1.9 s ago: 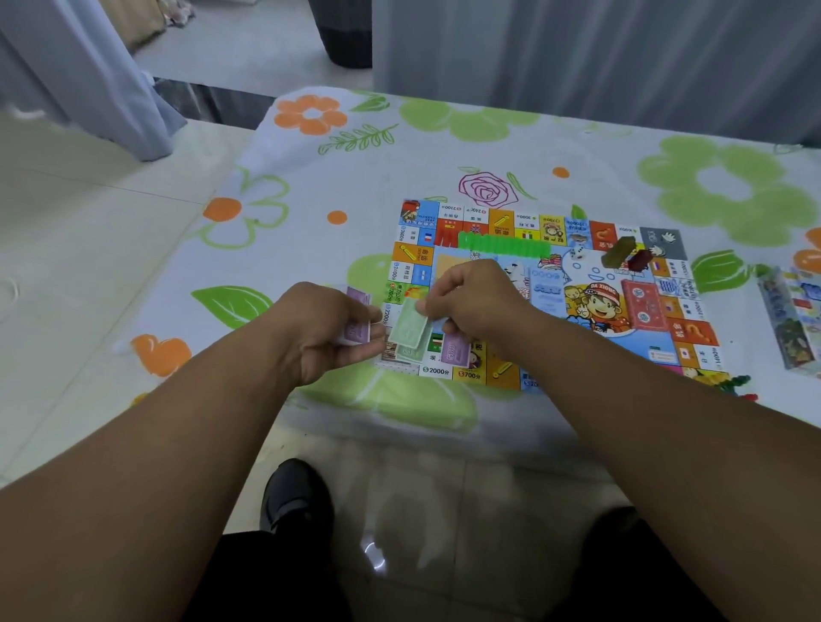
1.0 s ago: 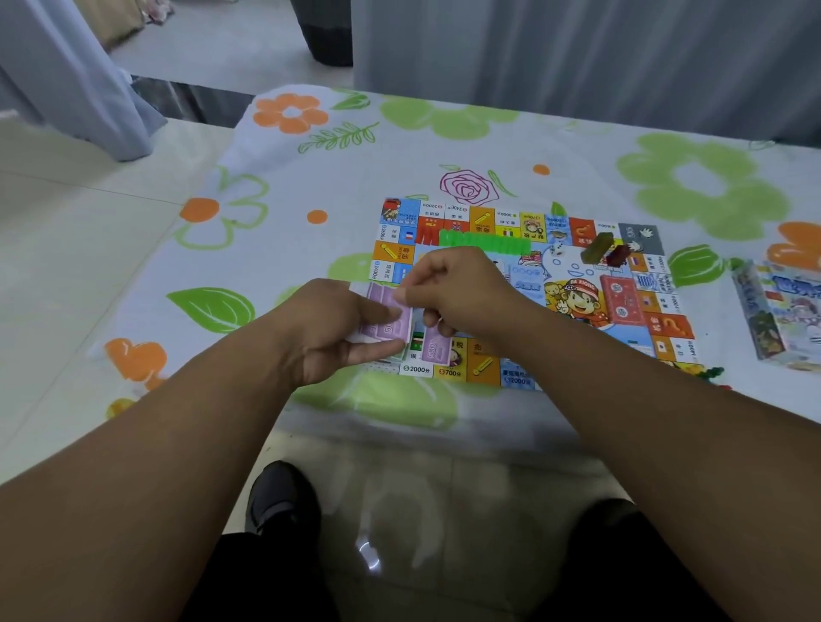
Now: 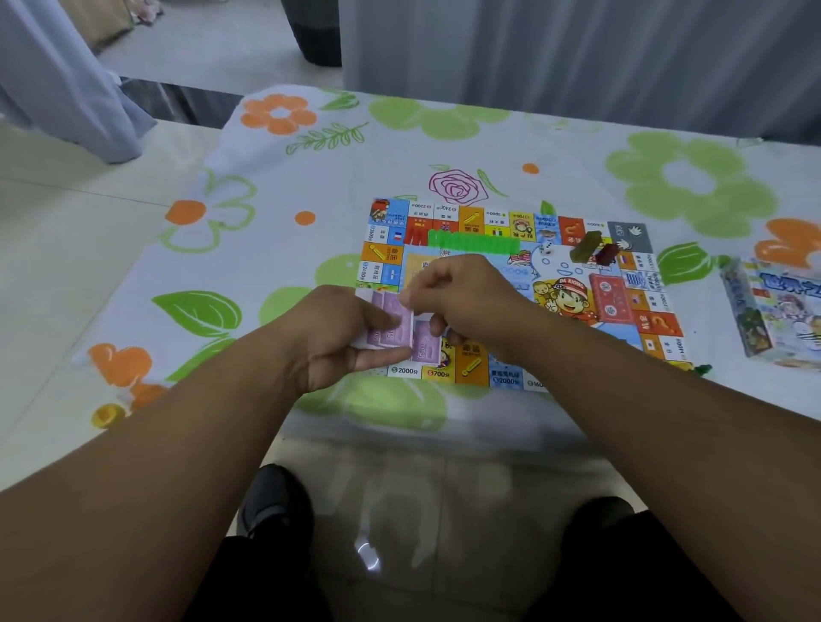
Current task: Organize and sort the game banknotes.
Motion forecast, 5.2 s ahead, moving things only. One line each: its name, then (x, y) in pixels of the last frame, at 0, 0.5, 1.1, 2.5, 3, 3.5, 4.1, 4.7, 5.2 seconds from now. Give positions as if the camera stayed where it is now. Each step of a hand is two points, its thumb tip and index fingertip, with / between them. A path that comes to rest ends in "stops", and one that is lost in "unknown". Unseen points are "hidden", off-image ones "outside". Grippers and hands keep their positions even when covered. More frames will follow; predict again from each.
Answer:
stack of game banknotes: (373, 319) (373, 326) (385, 323) (408, 321) (414, 322) (388, 323) (377, 327) (327, 324) (355, 321)
purple banknote: (398, 321) (429, 340) (436, 344) hidden hidden hidden hidden hidden hidden
purple banknote: hidden (381, 324) (413, 327) (439, 349) (439, 349) (439, 349) hidden hidden hidden
purple banknote: hidden hidden hidden (417, 319) (422, 320) (426, 322) (430, 347) stops
green banknote: hidden hidden hidden hidden hidden (394, 322) (385, 326) (380, 335) (389, 341)
purple banknote: hidden hidden hidden hidden hidden hidden hidden (330, 322) (362, 319)
left hand: (394, 330)/(404, 311) (384, 321)/(394, 311) (411, 334)/(417, 311) (426, 332)/(433, 310) (422, 326)/(434, 311) (409, 332)/(416, 312) (384, 332)/(398, 310) (347, 326)/(349, 322) (359, 323)/(371, 312)
right hand: (403, 295)/(412, 302) (440, 321)/(446, 323) (415, 306)/(421, 308) (490, 325)/(496, 329) (480, 317)/(495, 324) (438, 311)/(444, 312) (415, 304)/(426, 315) (393, 323)/(406, 322) (395, 296)/(405, 306)

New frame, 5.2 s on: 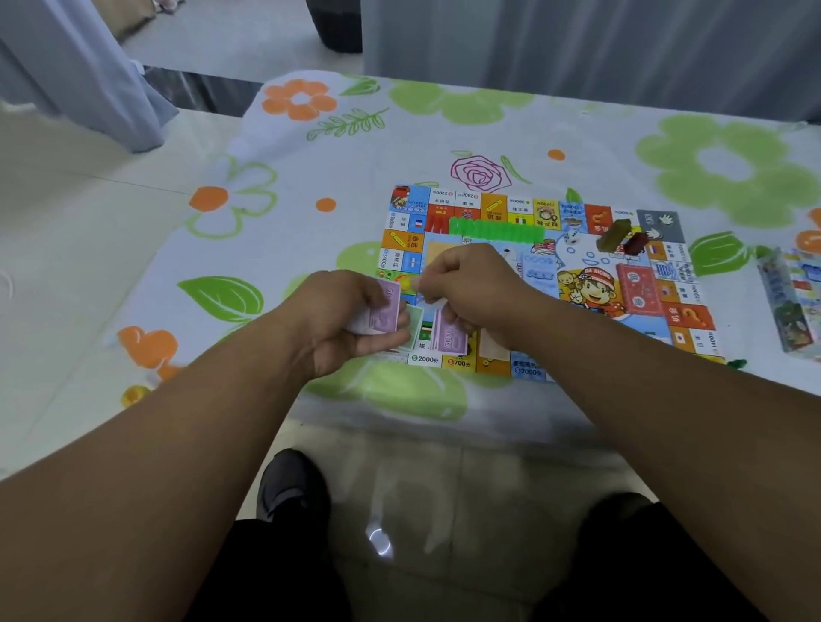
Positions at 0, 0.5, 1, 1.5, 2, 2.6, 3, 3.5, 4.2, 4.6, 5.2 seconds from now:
stack of game banknotes: (376, 308) (386, 313) (401, 311) (393, 309) (399, 310) (397, 309) (398, 314) (404, 306) (403, 307) (429, 307) (462, 305)
purple banknote: (384, 305) (441, 314) (454, 335) (454, 335) hidden hidden hidden hidden hidden hidden hidden
purple banknote: hidden (393, 312) (408, 308) (442, 309) (452, 328) (456, 338) hidden hidden hidden hidden hidden
purple banknote: hidden hidden hidden (397, 306) (406, 308) (439, 311) (451, 328) (455, 333) hidden hidden hidden
purple banknote: hidden hidden hidden hidden hidden (406, 306) (408, 312) (436, 307) (461, 336) (461, 336) hidden
red banknote: hidden hidden hidden hidden hidden hidden hidden (410, 307) (412, 305) (450, 306) (539, 336)
left hand: (380, 310)/(392, 299) (408, 302)/(413, 297) (409, 315)/(423, 295) (410, 312)/(416, 303) (407, 309)/(420, 296) (418, 312)/(422, 303) (422, 294)/(425, 292) (429, 312)/(436, 296) (420, 300)/(427, 290) (447, 315)/(451, 287) (480, 313)/(480, 305)
right hand: (417, 283)/(426, 293) (454, 296)/(455, 300) (451, 291)/(459, 300) (454, 300)/(462, 302) (463, 310)/(479, 306) (456, 300)/(460, 300) (466, 310)/(482, 308) (436, 287)/(443, 293) (458, 310)/(474, 305) (464, 271)/(468, 286) (544, 322)/(552, 323)

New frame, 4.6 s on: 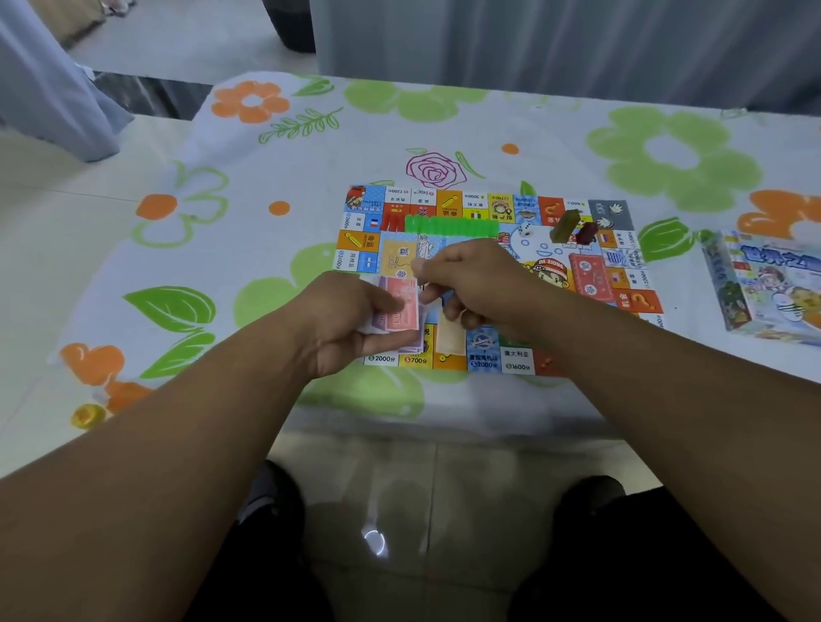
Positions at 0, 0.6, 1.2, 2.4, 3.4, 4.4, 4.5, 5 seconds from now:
stack of game banknotes: (382, 307) (415, 302) (409, 302) (360, 308) (356, 306) (414, 302) (421, 303) (433, 305)
red banknote: (402, 304) (493, 329) (498, 341) (498, 341) (498, 341) (498, 341) hidden hidden
purple banknote: hidden (420, 300) (416, 299) (409, 326) hidden hidden hidden hidden
purple banknote: hidden hidden hidden (367, 306) (408, 329) hidden hidden hidden
red banknote: hidden hidden hidden hidden (361, 303) (480, 320) (492, 329) (497, 337)
red banknote: hidden hidden hidden hidden hidden (421, 301) (428, 301) (445, 303)
left hand: (400, 314)/(405, 285) (433, 310)/(434, 301) (417, 301)/(431, 293) (366, 311)/(381, 293) (363, 304)/(378, 291) (434, 313)/(435, 299) (443, 314)/(441, 298) (444, 312)/(450, 296)
right hand: (414, 269)/(420, 283) (499, 315)/(507, 315) (486, 302)/(491, 304) (410, 292)/(420, 295) (414, 313)/(428, 300) (496, 303)/(497, 305) (505, 310)/(505, 313) (497, 302)/(501, 305)

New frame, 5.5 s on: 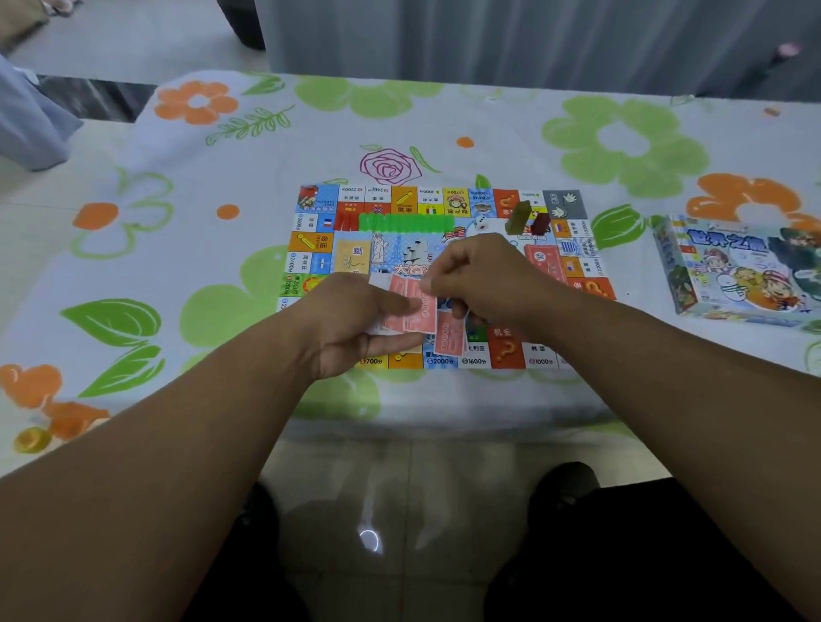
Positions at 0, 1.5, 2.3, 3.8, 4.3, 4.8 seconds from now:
stack of game banknotes: (389, 305) (364, 293) (296, 296) (279, 313) (304, 308) (322, 310)
red banknote: (396, 304) (450, 330) (448, 339) stops
green banknote: hidden (370, 291) (325, 293) (309, 340) hidden hidden
purple banknote: hidden hidden (289, 294) (346, 326) (351, 339) (351, 339)
yellow banknote: hidden hidden hidden (282, 315) (315, 305) (373, 310)
left hand: (418, 313)/(418, 297) (379, 288)/(387, 284) (318, 296)/(321, 288) (297, 301)/(302, 297) (322, 313)/(332, 288) (345, 319)/(352, 297)
right hand: (425, 285)/(432, 289) (451, 307)/(458, 309) (340, 272)/(349, 279) (358, 307)/(373, 313) (347, 278)/(363, 292) (386, 291)/(395, 297)

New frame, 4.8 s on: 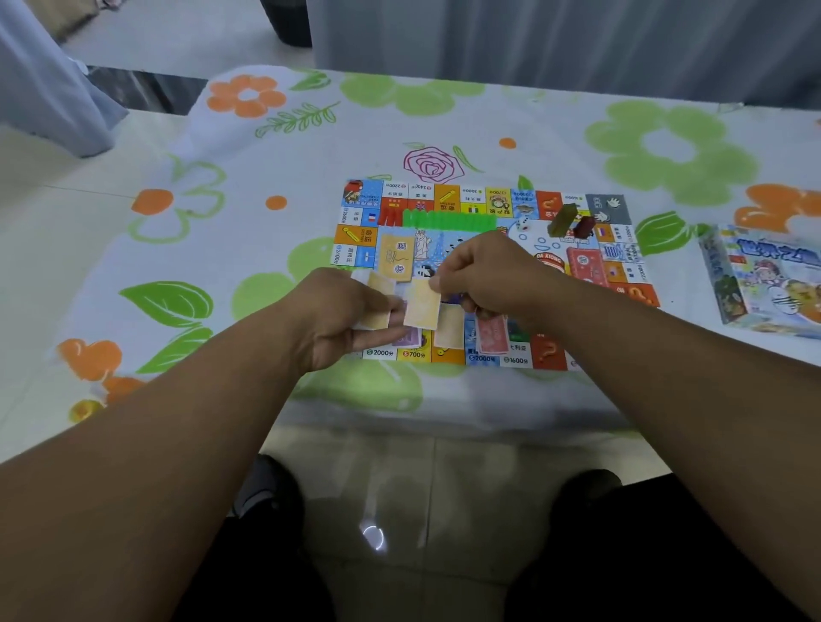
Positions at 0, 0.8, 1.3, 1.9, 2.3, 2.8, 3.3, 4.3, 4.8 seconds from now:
stack of game banknotes: (371, 301) (391, 303) (390, 301) (392, 304) (370, 306) (344, 306) (349, 303) (371, 299) (413, 302)
yellow banknote: (422, 304) (452, 329) (452, 329) hidden hidden hidden hidden hidden hidden
yellow banknote: (377, 301) (407, 303) (428, 300) (449, 333) stops
purple banknote: hidden hidden (397, 299) (404, 302) (403, 306) (405, 323) (406, 329) hidden hidden
purple banknote: hidden hidden hidden hidden (376, 304) (352, 303) (383, 303) (407, 330) (407, 330)
red banknote: hidden hidden hidden hidden hidden hidden (356, 303) (402, 299) (493, 322)
green banknote: hidden hidden hidden hidden hidden hidden hidden (377, 298) (424, 300)
left hand: (393, 312)/(400, 291) (412, 310)/(417, 281) (421, 307)/(419, 287) (401, 309)/(410, 284) (399, 313)/(403, 291) (350, 301)/(366, 292) (381, 309)/(385, 290) (402, 305)/(404, 281) (430, 298)/(436, 293)
right hand: (433, 286)/(442, 292) (440, 269)/(445, 286) (441, 287)/(448, 288) (450, 293)/(457, 297) (408, 283)/(411, 287) (413, 298)/(420, 296) (386, 282)/(392, 285) (406, 277)/(413, 281) (499, 301)/(501, 305)

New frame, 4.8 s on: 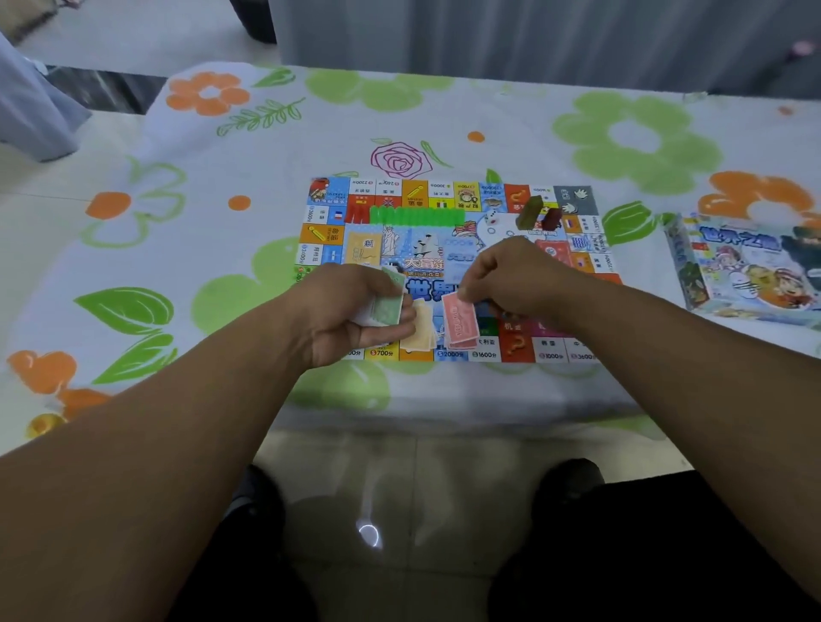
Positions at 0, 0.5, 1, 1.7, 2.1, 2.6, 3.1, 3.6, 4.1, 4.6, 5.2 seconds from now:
stack of game banknotes: (378, 300) (389, 301) (341, 289) (271, 295) (304, 290) (297, 298) (330, 293) (361, 297) (369, 298) (390, 294) (405, 299)
green banknote: (386, 298) (402, 299) (372, 291) (319, 328) (319, 328) (319, 328) hidden hidden hidden hidden hidden
purple banknote: hidden hidden (345, 288) (273, 294) (316, 284) (365, 315) (372, 324) hidden hidden hidden hidden
yellow banknote: hidden hidden hidden hidden hidden (290, 296) (341, 289) (395, 296) (422, 334) stops
red banknote: hidden hidden hidden hidden hidden hidden hidden (367, 297) (376, 295) (435, 292) (465, 322)
red banknote: hidden hidden hidden hidden hidden hidden hidden hidden hidden (397, 293) (414, 297)
left hand: (395, 295)/(402, 290) (398, 309)/(405, 294) (364, 292)/(370, 269) (284, 281)/(293, 270) (318, 296)/(330, 276) (306, 291)/(319, 282) (353, 299)/(360, 277) (391, 300)/(388, 283) (376, 303)/(380, 289) (413, 301)/(411, 293) (416, 307)/(422, 292)
right hand: (466, 296)/(468, 299) (452, 286)/(458, 288) (387, 275)/(393, 277) (343, 292)/(351, 292) (331, 246)/(338, 266) (367, 300)/(380, 299) (357, 258)/(370, 276) (402, 276)/(411, 280) (426, 286)/(432, 286) (442, 276)/(447, 277) (474, 298)/(475, 291)

